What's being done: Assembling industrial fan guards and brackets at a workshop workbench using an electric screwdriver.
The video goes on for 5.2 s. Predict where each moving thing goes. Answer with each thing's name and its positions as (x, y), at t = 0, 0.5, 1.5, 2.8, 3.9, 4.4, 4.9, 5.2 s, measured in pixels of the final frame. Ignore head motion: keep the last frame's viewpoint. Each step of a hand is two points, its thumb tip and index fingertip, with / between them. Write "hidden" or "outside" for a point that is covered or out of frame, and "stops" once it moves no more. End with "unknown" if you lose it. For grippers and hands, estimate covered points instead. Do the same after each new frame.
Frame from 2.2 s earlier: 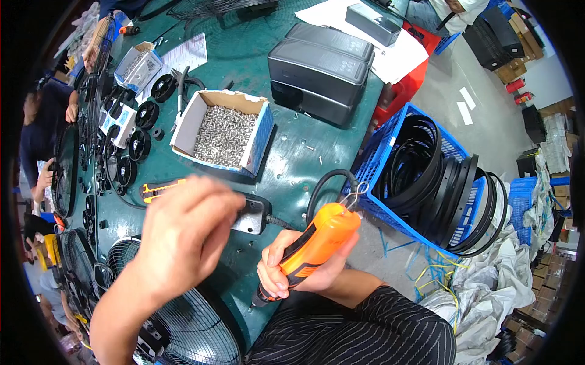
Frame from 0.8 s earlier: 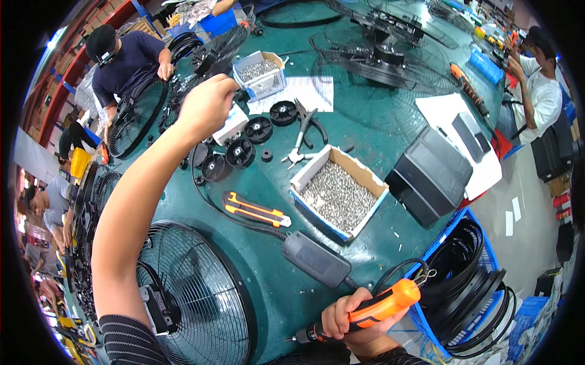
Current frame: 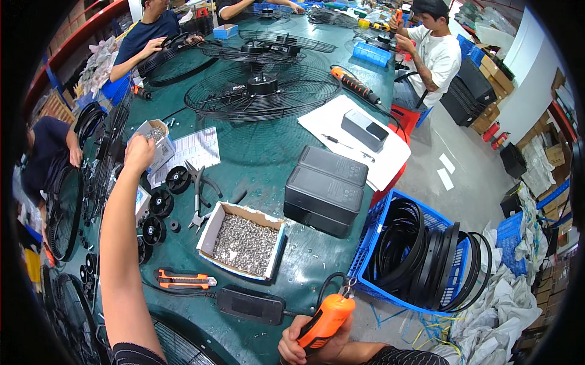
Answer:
orange and black electric screwdriver: (322, 325) (317, 324) (317, 326) (316, 321) outside outside outside outside
left hand: (153, 136)/(145, 144) (146, 151)/(151, 147) (149, 142)/(147, 136) (142, 137)/(143, 135) outside outside outside outside
right hand: (359, 317)/(292, 337) (353, 316)/(289, 335) (352, 315)/(289, 335) (358, 293)/(300, 315) outside outside outside outside

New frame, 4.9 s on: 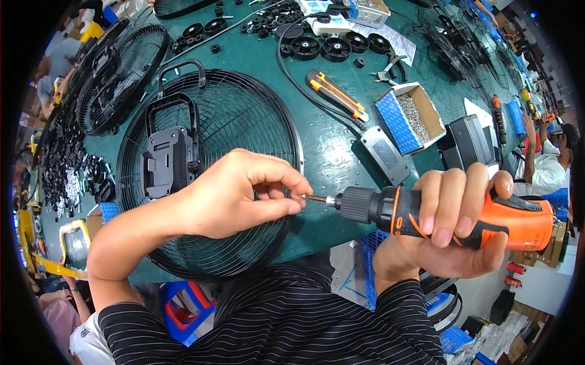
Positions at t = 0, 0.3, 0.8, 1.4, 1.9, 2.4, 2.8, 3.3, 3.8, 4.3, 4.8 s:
orange and black electric screwdriver: (445, 214) (443, 199) (372, 123) (323, 110) (298, 123) (340, 108) (338, 115) (331, 99) (393, 123) hidden hidden
black round fan guard with motor housing: (208, 168) (208, 168) (208, 168) (208, 168) (208, 168) (208, 168) (208, 168) (208, 168) (208, 168) (189, 183) (196, 175)
left hand: (294, 207)/(302, 196) (303, 194)/(310, 189) (289, 151)/(303, 151) (293, 155)/(297, 154) (294, 157)/(305, 154) (298, 153)/(302, 154) (293, 159)/(311, 156) (294, 154)/(315, 154) (331, 143)/(326, 113) (254, 269)/(210, 227) (253, 268)/(219, 231)
right hand: (506, 249)/(504, 176) (514, 229)/(505, 158) (426, 103)/(358, 44) (328, 90)/(289, 56) (281, 122)/(274, 73) (299, 125)/(294, 81) (296, 148)/(298, 95) (303, 157)/(277, 103) (426, 111)/(405, 94) (402, 126)/(404, 133) (412, 116)/(411, 123)

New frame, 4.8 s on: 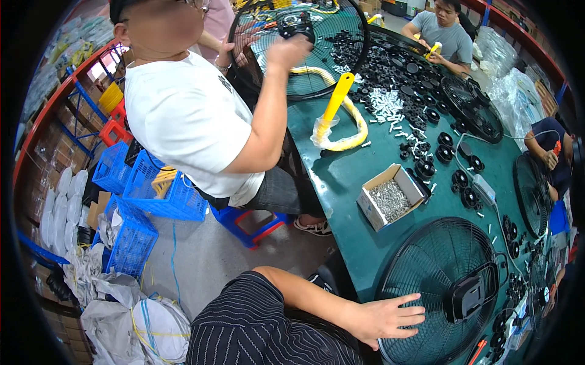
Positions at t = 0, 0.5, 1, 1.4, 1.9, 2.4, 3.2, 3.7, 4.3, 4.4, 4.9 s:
small silver screw: hidden hidden hidden hidden hidden hidden hidden outside (412, 359) (411, 358) (421, 349)
left hand: (373, 349)/(415, 331) (381, 336)/(418, 318) (379, 336)/(415, 320) (406, 294)/(427, 272) (367, 177)/(367, 174) (387, 160)/(387, 156) outside (392, 364)/outside (386, 364)/outside (383, 364)/outside outside

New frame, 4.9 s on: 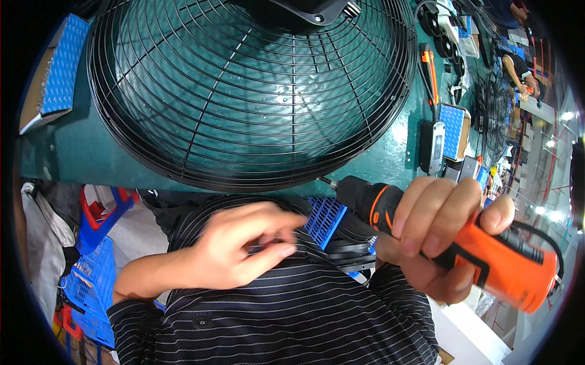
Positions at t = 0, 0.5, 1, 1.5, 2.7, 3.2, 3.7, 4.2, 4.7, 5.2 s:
orange and black electric screwdriver: (448, 237) (442, 246) (425, 277) (471, 228) (451, 217) (446, 192) (445, 197) (453, 236) (456, 306) (471, 294)
black round fan guard with motor housing: (252, 68) (252, 68) (253, 69) (268, 52) (299, 30) stops
left hand: (289, 253)/(302, 213) (213, 194)/(202, 133) (208, 191)/(199, 134) (226, 193)/(236, 143) (51, 94)/(43, 89) (60, 77)/(66, 72) (69, 70)/(71, 65) (59, 61)/(57, 57) (241, 241)/(238, 236) (237, 244)/(216, 228)
right hand: (463, 289)/(500, 216) (434, 301)/(493, 230) (373, 317)/(405, 302) (471, 232)/(496, 204) (441, 211)/(459, 183) (439, 180)/(452, 160) (437, 184)/(451, 166) (486, 243)/(509, 216) (470, 322)/(495, 288) (441, 316)/(481, 281)

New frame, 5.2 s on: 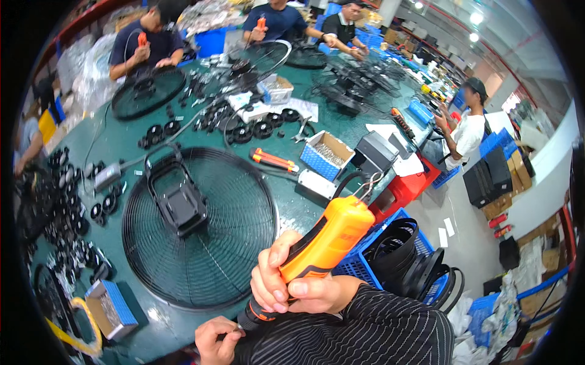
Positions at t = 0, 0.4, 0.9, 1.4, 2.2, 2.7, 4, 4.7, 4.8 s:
orange and black electric screwdriver: (311, 257) (292, 273) (274, 297) (263, 294) (239, 290) (257, 265) (339, 204) (340, 216) (340, 213)
black round fan guard with motor housing: (200, 227) (200, 227) (200, 227) (200, 227) (208, 252) (201, 241) stops
small silver screw: hidden (272, 327) (243, 297) (216, 290) (206, 292) (209, 294) hidden hidden hidden
left hand: (238, 332)/(230, 333) (257, 329)/(254, 326) (247, 303)/(234, 312) (242, 304)/(216, 302) (227, 305)/(198, 273) (190, 292)/(146, 262) (96, 309)/(87, 299) (115, 307)/(115, 307) (113, 307)/(112, 307)
right hand: (296, 288)/(281, 252) (321, 271)/(297, 240) (292, 330)/(274, 292) (277, 330)/(255, 289) (256, 329)/(218, 299) (276, 282)/(254, 267) (331, 200)/(323, 184) (329, 219)/(327, 201) (330, 216)/(326, 196)

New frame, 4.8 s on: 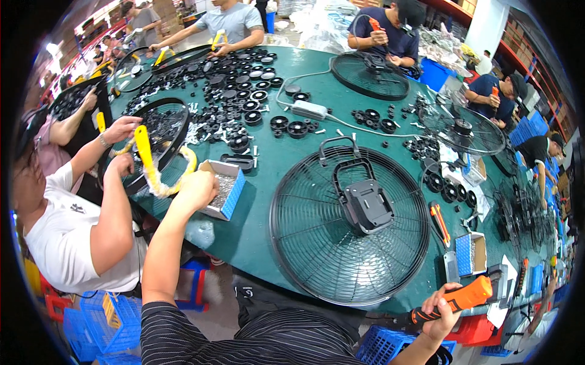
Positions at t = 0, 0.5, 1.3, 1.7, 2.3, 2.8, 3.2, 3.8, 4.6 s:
orange and black electric screwdriver: (448, 304) (430, 316) (396, 323) (390, 330) (358, 317) (344, 308) (345, 314) (431, 305) (435, 305)
black round fan guard with motor housing: (349, 224) (349, 224) (349, 224) (349, 224) (349, 224) (337, 244) (336, 239) (349, 226) (349, 226)
small silver screw: hidden hidden (313, 306) (318, 321) (315, 290) (307, 282) (306, 285) hidden hidden
left hand: (213, 191)/(212, 191) (296, 266)/(303, 264) (305, 307)/(316, 302) (313, 322)/(321, 320) (316, 309)/(298, 297) (310, 303)/(309, 269) (308, 303)/(307, 269) (222, 190)/(222, 188) (217, 186)/(217, 183)
right hand: (443, 300)/(451, 284) (456, 327)/(469, 294) (424, 340)/(448, 308) (396, 357)/(418, 328) (345, 345)/(367, 320) (332, 332)/(347, 307) (319, 339)/(322, 334) (443, 309)/(444, 290) (438, 305)/(441, 288)

